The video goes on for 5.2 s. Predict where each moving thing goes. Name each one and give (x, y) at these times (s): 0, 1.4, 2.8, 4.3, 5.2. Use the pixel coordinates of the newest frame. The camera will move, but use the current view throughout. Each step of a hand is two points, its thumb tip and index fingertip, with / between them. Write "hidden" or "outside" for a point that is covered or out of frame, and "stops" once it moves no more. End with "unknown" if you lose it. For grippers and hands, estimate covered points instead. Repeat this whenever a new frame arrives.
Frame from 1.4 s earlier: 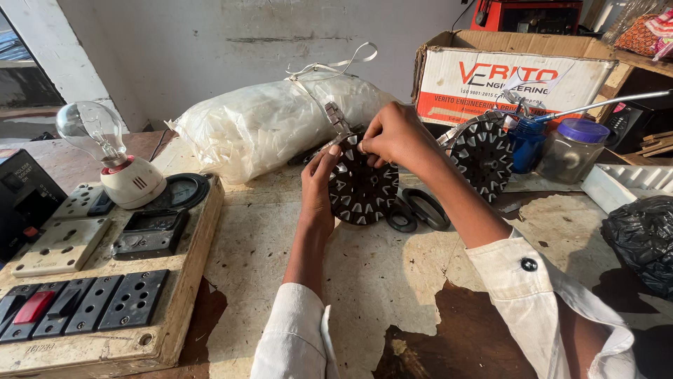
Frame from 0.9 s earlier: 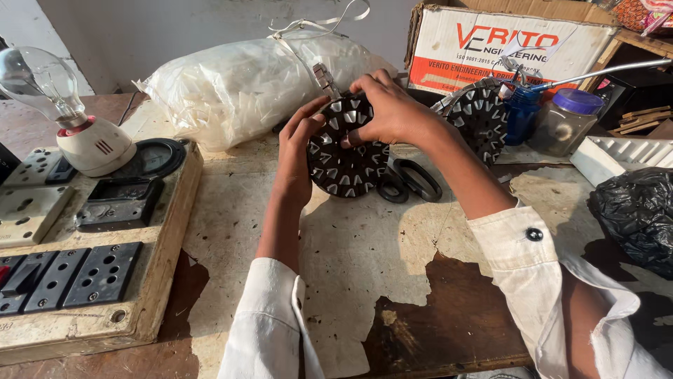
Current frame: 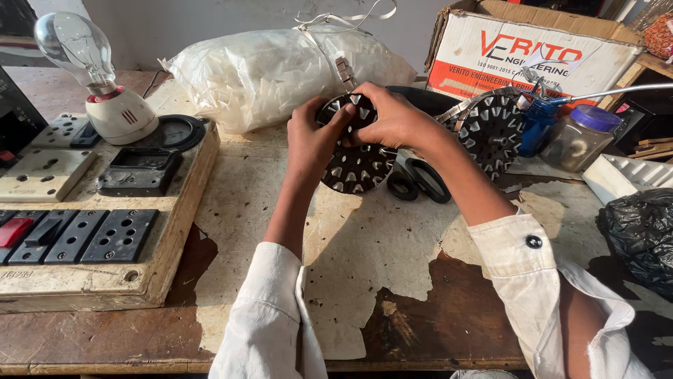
left hand: (346, 102)/(338, 111) (329, 104)/(337, 124) (335, 112)/(328, 98) (314, 105)/(324, 111) (319, 101)/(320, 115)
right hand: (349, 143)/(351, 101) (360, 127)/(348, 106) (354, 124)/(348, 100) (343, 115)/(349, 106) (346, 113)/(350, 101)

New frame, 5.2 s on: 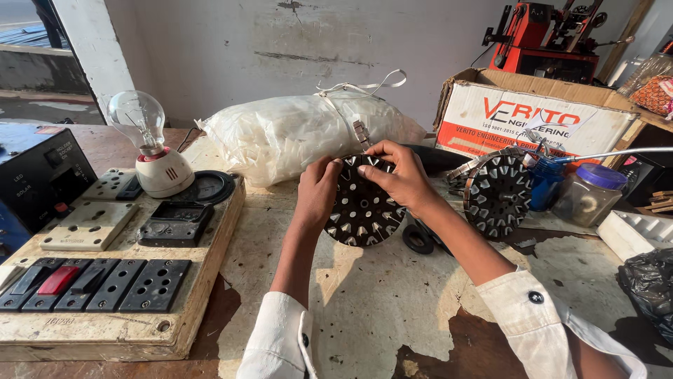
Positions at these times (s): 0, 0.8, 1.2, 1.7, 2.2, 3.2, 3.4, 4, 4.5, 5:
black toothed wheel with metal bracket: (364, 202) (364, 202) (365, 202) (368, 202) (371, 202) (372, 204) (366, 202) (308, 175) stops
left hand: (336, 159)/(337, 170) (337, 158)/(341, 176) (339, 160)/(342, 176) (341, 157)/(346, 172) (349, 157)/(346, 168) (340, 153)/(344, 165) (325, 157)/(334, 177) (367, 174)/(363, 153) (380, 183)/(372, 169) (370, 186)/(368, 167)
right hand: (361, 169)/(365, 159) (362, 169)/(363, 160) (366, 171)/(359, 165) (367, 169)/(370, 163) (384, 163)/(368, 162) (391, 174)/(384, 171) (386, 178)/(376, 178) (391, 168)/(390, 182) (388, 180)/(382, 179) (385, 187)/(382, 184)

